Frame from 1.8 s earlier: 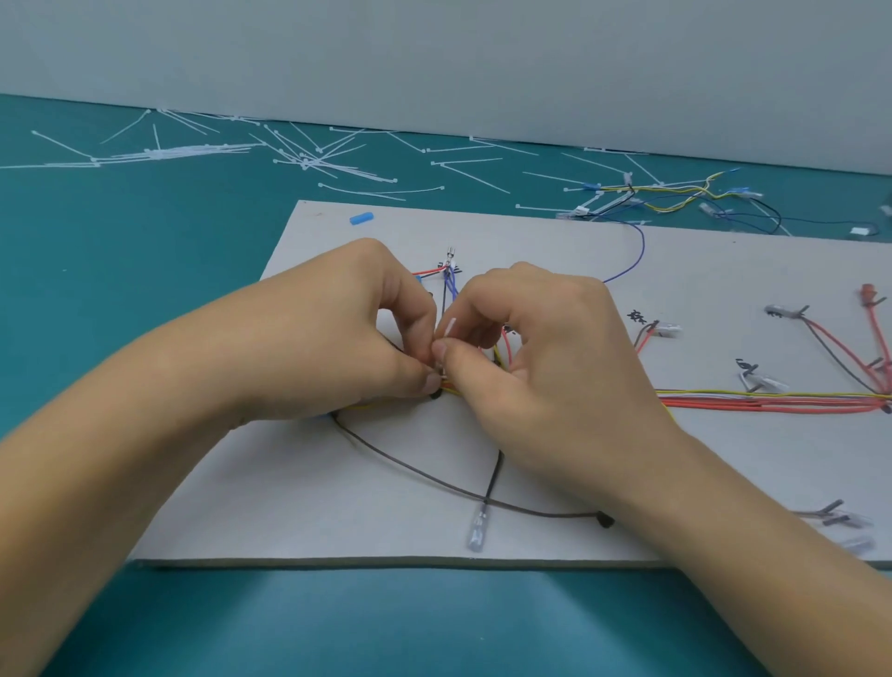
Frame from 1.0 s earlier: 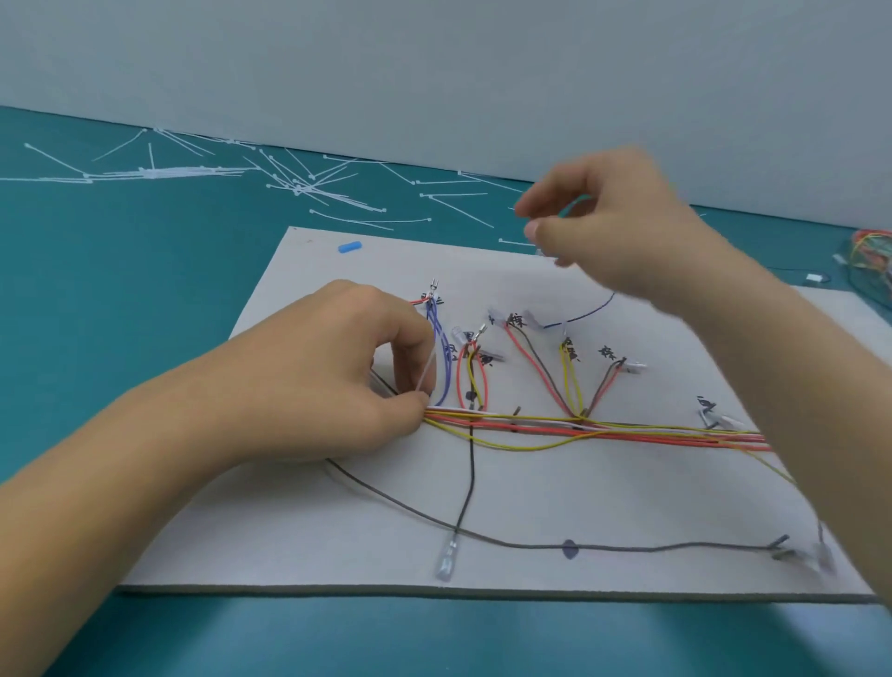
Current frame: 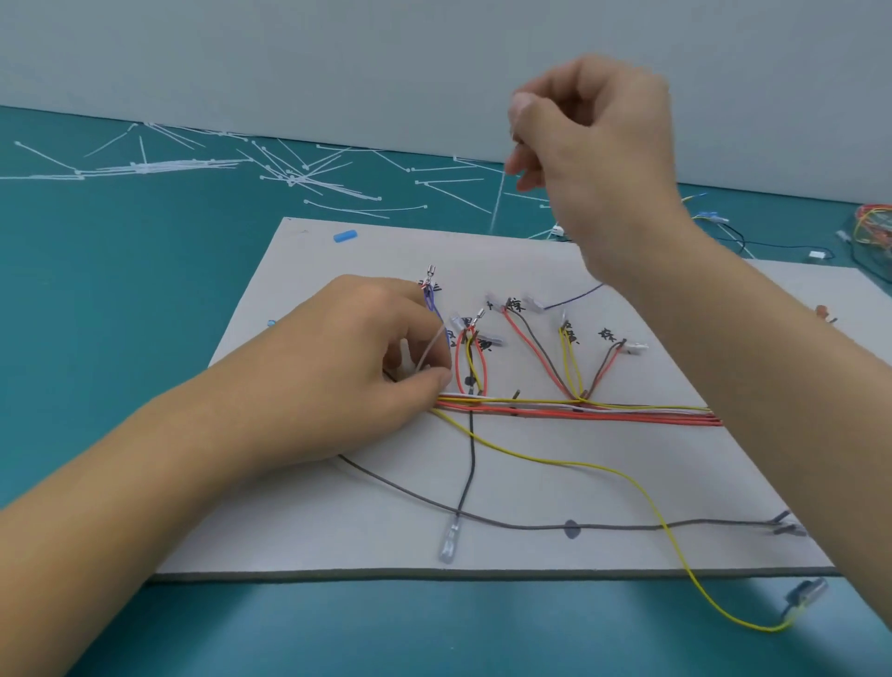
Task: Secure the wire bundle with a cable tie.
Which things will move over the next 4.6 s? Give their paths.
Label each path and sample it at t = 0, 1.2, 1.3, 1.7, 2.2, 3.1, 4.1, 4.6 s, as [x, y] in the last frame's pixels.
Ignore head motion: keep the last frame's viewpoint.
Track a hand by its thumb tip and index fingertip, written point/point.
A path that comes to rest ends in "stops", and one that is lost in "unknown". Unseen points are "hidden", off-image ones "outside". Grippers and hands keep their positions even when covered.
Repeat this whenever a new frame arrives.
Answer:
white cable tie: [498, 200] [546, 360] [543, 363] [546, 363] [548, 366] [557, 352] [552, 331] [560, 348]
left hand: [445, 375]/[446, 386] [457, 368]/[456, 364] [453, 369]/[451, 361] [461, 372]/[453, 364] stops
right hand: [526, 123]/[518, 128] [599, 313]/[599, 317] [594, 317]/[593, 320] [594, 320]/[592, 320] [571, 338]/[570, 339] [595, 327]/[586, 337] [586, 315]/[589, 316] [594, 331]/[592, 332]

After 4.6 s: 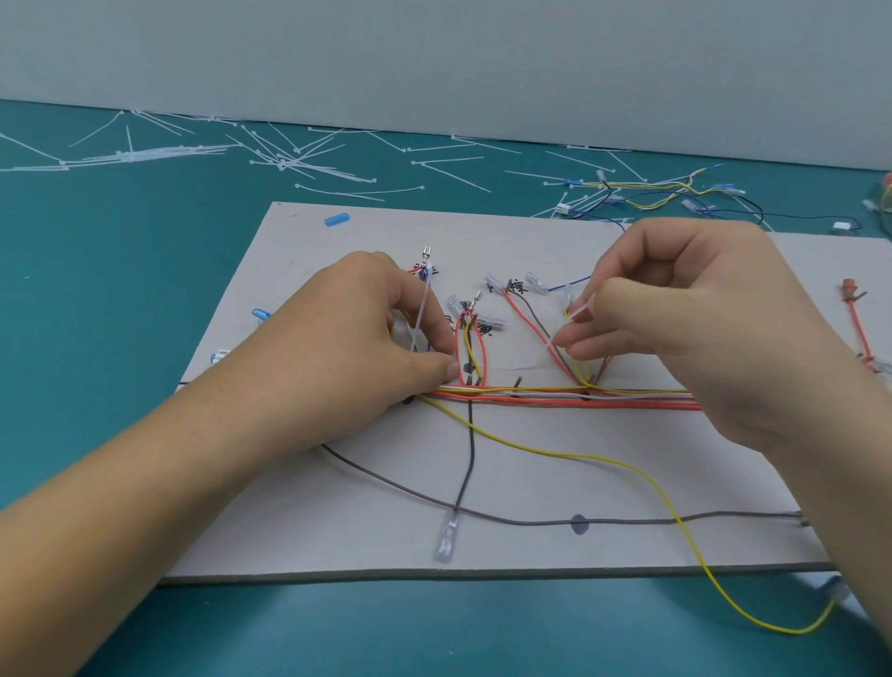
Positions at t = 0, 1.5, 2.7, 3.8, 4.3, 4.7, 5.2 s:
white cable tie: [563, 329] [549, 359] [505, 351] [500, 330] stops
multicolored wire bundle: [555, 398] [555, 397] [538, 407] stops
left hand: [463, 361]/[453, 352] [455, 345]/[454, 353] [493, 345]/[495, 349] [480, 331]/[506, 316] [489, 334]/[515, 313] [492, 332]/[504, 308] [488, 332]/[503, 316]
right hand: [601, 310]/[598, 311] [573, 347]/[558, 325] [520, 358]/[514, 355] [520, 330]/[518, 340] [519, 333]/[515, 342] [511, 339]/[509, 348] [498, 336]/[507, 350]

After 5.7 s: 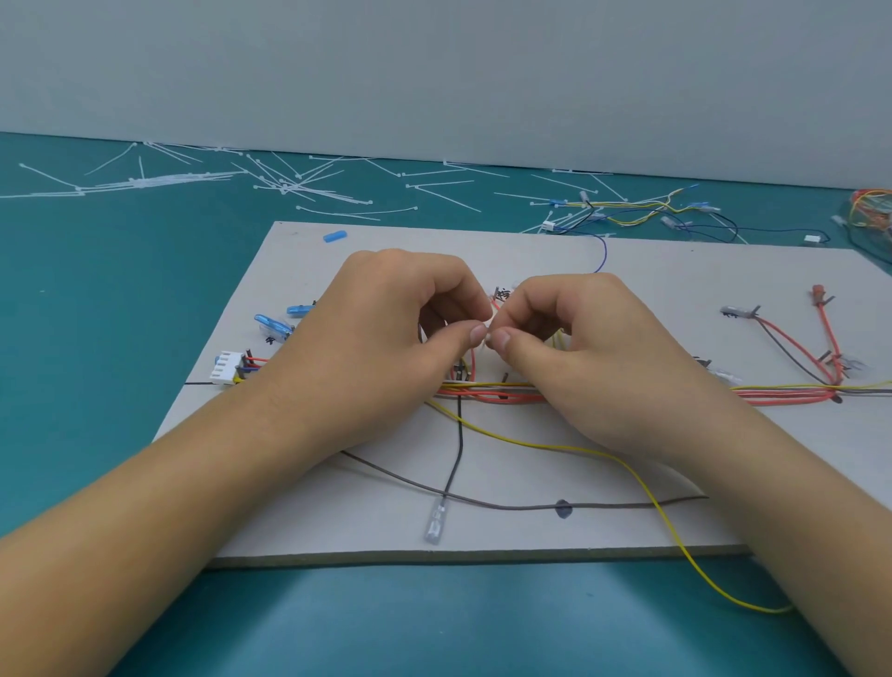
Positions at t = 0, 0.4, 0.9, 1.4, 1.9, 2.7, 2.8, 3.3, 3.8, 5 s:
white cable tie: [488, 324] [492, 337] [495, 347] [497, 336] [488, 333] [491, 341] [495, 343] [488, 341] [486, 340] [473, 341]
multicolored wire bundle: [519, 394] [519, 394] [519, 394] [519, 394] [519, 394] [519, 394] [519, 394] [519, 394] [519, 394] [496, 393]
left hand: [477, 328]/[488, 328] [480, 340]/[488, 344] [471, 343]/[472, 349] [461, 347]/[460, 355] [456, 330]/[466, 340] [473, 349]/[474, 356] [473, 351]/[476, 353] [468, 352]/[472, 354] [468, 349]/[471, 353] [477, 373]/[467, 380]
right hand: [497, 331]/[497, 352] [498, 337]/[500, 354] [526, 325]/[522, 341] [547, 300]/[548, 315] [515, 323]/[519, 329] [512, 331]/[519, 346] [516, 337]/[524, 349] [515, 334]/[519, 342] [514, 334]/[523, 341] [504, 386]/[507, 381]

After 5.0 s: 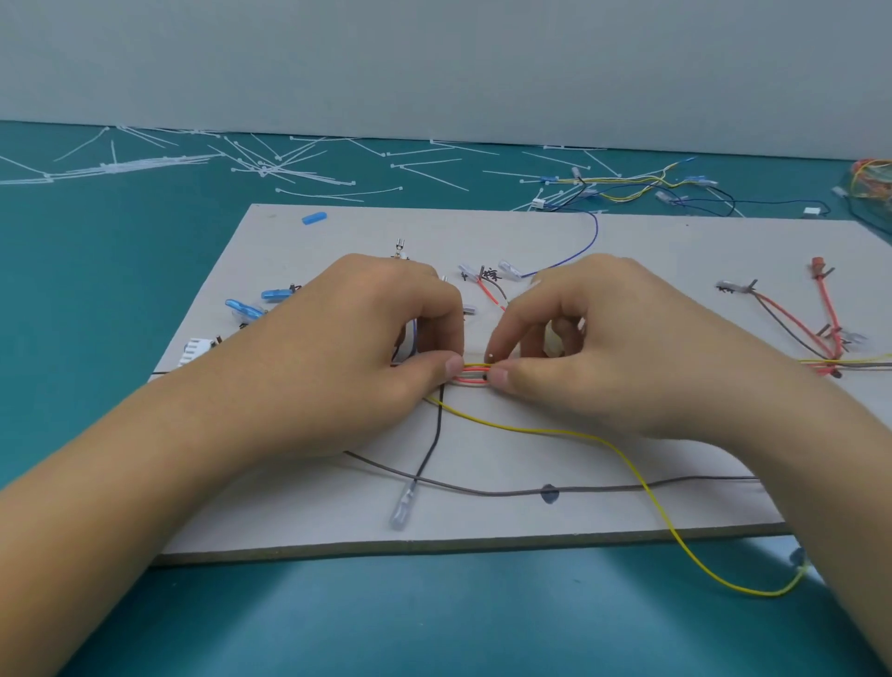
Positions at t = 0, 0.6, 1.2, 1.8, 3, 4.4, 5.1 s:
white cable tie: hidden hidden hidden [562, 178] [502, 119] [477, 303] [407, 359]
left hand: [458, 354]/[448, 362] [454, 352]/[441, 366] [406, 359]/[387, 378] [413, 328]/[390, 350] [385, 234]/[384, 252] [449, 327]/[449, 342] [448, 315]/[447, 336]
right hand: [487, 367]/[491, 362] [479, 361]/[490, 365] [518, 309]/[522, 322] [562, 181]/[553, 182] [567, 141]/[578, 173] [494, 295]/[496, 320] [495, 320]/[482, 292]

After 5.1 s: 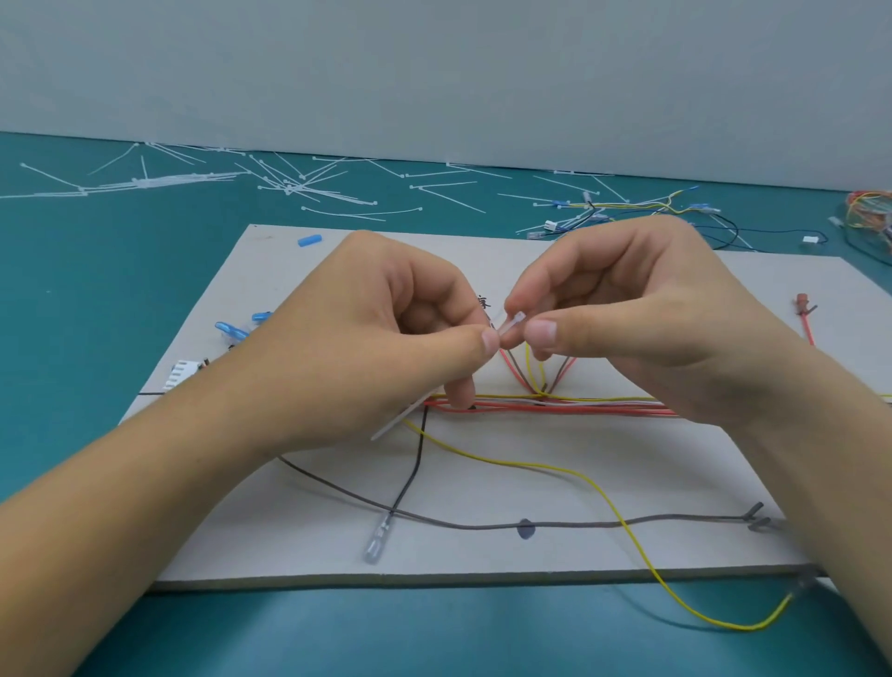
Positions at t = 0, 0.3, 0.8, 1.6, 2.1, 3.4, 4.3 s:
white cable tie: [449, 377] [447, 382] [504, 309] [508, 319] [490, 343] [492, 349] [484, 354]
left hand: [489, 337]/[487, 356] [495, 332]/[483, 356] [460, 340]/[469, 356] [456, 359]/[486, 342] [470, 390]/[470, 381] [463, 405]/[445, 422] [468, 407]/[443, 414]
right hand: [530, 341]/[521, 316] [516, 331]/[514, 307] [542, 277]/[543, 259] [542, 280]/[539, 268] [503, 326]/[501, 315] [513, 332]/[503, 329] [510, 337]/[502, 334]

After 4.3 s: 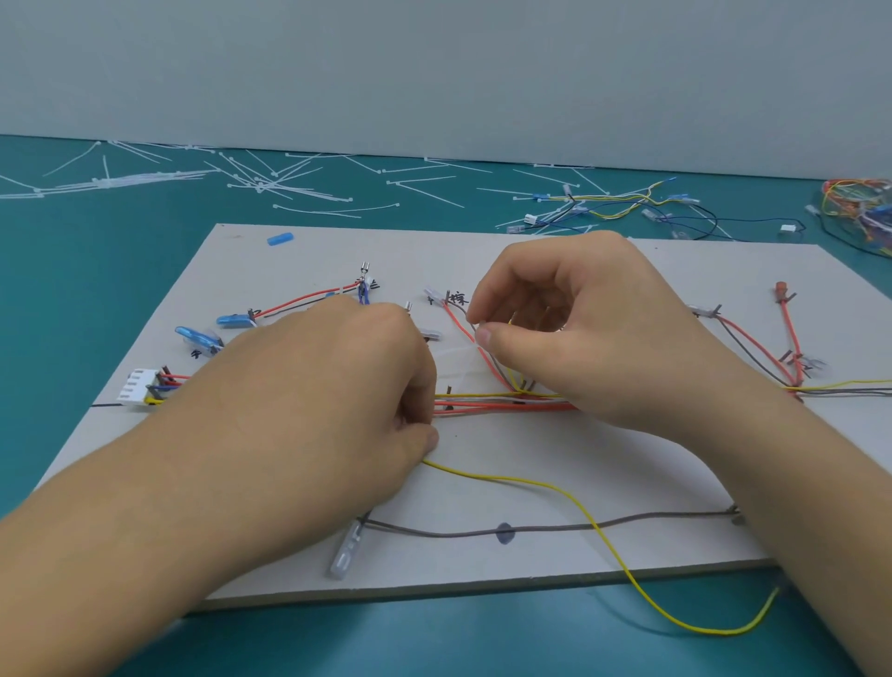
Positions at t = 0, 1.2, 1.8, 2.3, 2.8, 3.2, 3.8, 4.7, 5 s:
white cable tie: [460, 352] [481, 380] [470, 359] [471, 363] [468, 362] stops
left hand: [444, 407]/[418, 416] [476, 360]/[468, 371] [449, 349]/[464, 355] [447, 353]/[452, 379] [436, 340]/[450, 368] [444, 357]/[450, 348] [452, 362]/[450, 356] [450, 356]/[435, 353] [456, 368]/[462, 354]
right hand: [487, 333]/[478, 331] [485, 372]/[482, 376] [480, 369]/[484, 367] [486, 367]/[487, 365] [489, 368]/[484, 368] [488, 362]/[486, 364] [477, 368]/[476, 372] stops

